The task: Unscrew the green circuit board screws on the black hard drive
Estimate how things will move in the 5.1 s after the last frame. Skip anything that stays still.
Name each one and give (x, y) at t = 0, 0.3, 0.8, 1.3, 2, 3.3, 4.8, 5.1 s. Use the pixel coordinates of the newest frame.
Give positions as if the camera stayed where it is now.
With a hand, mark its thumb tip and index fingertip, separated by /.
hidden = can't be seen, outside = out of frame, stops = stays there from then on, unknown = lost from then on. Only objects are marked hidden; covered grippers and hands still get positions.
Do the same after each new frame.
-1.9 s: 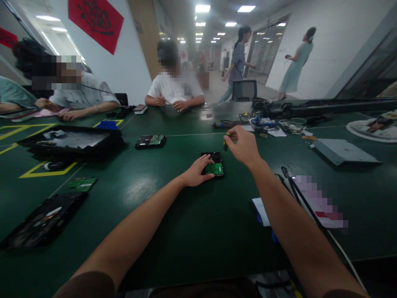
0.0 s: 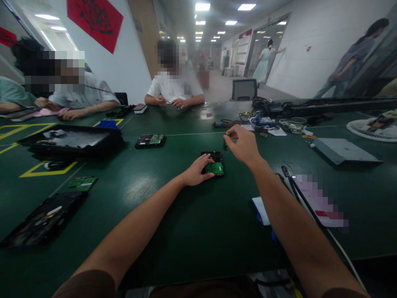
right hand: (226, 136)/(227, 134) (228, 136)/(227, 134) (227, 136)/(227, 133) (227, 136)/(227, 134) (226, 134)/(227, 135) (226, 135)/(228, 135) (223, 143)/(226, 142) (223, 143)/(226, 143)

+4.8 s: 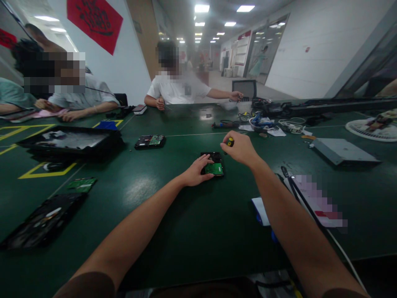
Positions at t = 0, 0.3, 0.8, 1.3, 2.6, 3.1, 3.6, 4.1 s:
black hard drive with green circuit board: (212, 165) (213, 165) (213, 165) (212, 165) (210, 178) stops
yellow and black screwdriver: (229, 143) (229, 143) (234, 135) (236, 150) hidden (243, 158) (227, 151) (218, 158)
left hand: (213, 176)/(215, 162) (213, 176)/(215, 162) (214, 175)/(215, 161) (205, 158)/(208, 159) (195, 185)/(193, 173) (204, 193)/(201, 163) (210, 194)/(201, 169) (209, 193)/(203, 170)
right hand: (222, 143)/(225, 143) (223, 143)/(225, 143) (227, 136)/(230, 133) (232, 149)/(229, 147) (228, 153)/(229, 154) (231, 148)/(231, 150) (220, 157)/(219, 155) (216, 160)/(213, 160)

